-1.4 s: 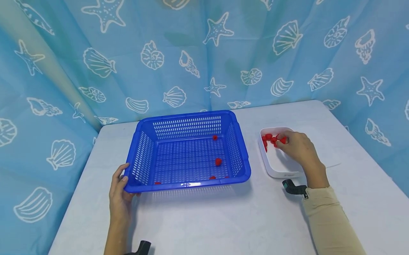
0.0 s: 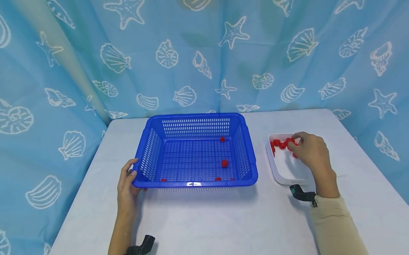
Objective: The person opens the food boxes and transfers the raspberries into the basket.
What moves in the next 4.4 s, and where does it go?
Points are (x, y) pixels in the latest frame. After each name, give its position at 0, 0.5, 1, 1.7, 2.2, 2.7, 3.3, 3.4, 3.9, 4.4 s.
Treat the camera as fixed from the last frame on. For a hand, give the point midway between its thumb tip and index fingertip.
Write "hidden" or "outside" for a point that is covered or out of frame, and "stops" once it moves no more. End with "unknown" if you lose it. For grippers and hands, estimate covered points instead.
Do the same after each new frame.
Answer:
red raspberry: (291, 141) (290, 138) (288, 137) (280, 139) (277, 138) (269, 138) (251, 147) (249, 148) (244, 153) (240, 144)
right hand: (291, 141) (291, 139) (289, 138) (281, 139) (278, 138) (269, 139) (250, 148) (248, 150) (243, 155) (247, 155)

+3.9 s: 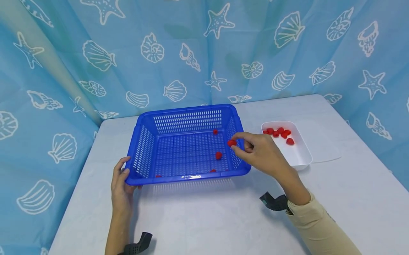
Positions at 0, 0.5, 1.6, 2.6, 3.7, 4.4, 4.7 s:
red raspberry: (232, 143) (226, 134) stops
right hand: (234, 146) (238, 146) (275, 126) (284, 127) (288, 132) (289, 135) (289, 136)

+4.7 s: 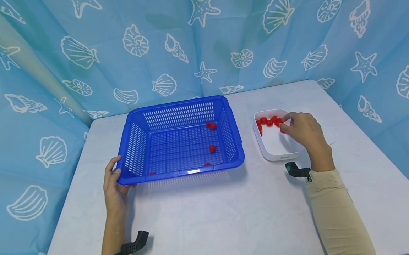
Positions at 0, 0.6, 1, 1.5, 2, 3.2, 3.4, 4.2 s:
red raspberry: (282, 130) (282, 130) (282, 130) (282, 129) (282, 129) (278, 120) (275, 117) (261, 119)
right hand: (282, 125) (283, 127) (284, 126) (284, 129) (284, 131) (280, 121) (278, 119) (265, 120)

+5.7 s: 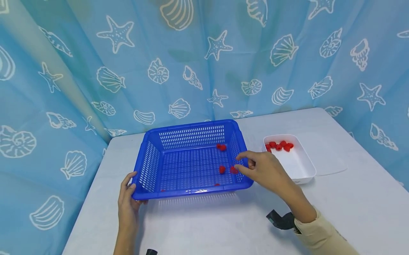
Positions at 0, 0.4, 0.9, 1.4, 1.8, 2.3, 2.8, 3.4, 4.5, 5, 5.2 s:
red raspberry: hidden hidden hidden hidden hidden (270, 156) (271, 156) (274, 150) (262, 149) (252, 154) (248, 156)
right hand: (240, 163) (253, 153) (271, 145) (274, 152) (271, 158) (271, 158) (272, 158) (277, 149) (265, 149) (256, 155) (251, 158)

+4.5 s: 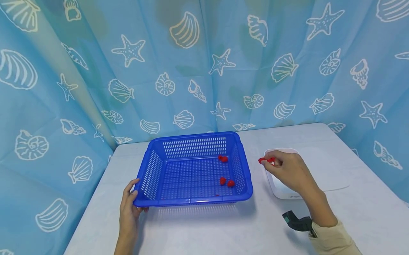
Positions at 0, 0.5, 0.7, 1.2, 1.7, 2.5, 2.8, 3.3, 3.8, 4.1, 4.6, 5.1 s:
red raspberry: (262, 160) (253, 165) (249, 167) (239, 175) (232, 189) stops
right hand: (265, 160) (255, 166) (251, 168) (242, 174) (244, 173) (268, 158) (271, 159) (273, 164) stops

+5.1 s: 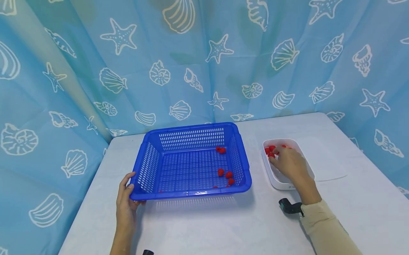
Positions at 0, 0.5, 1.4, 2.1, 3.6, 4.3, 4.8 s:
red raspberry: (271, 154) (267, 150) (248, 155) (226, 186) stops
right hand: (272, 156) (268, 150) (250, 156) (237, 167) (279, 150) stops

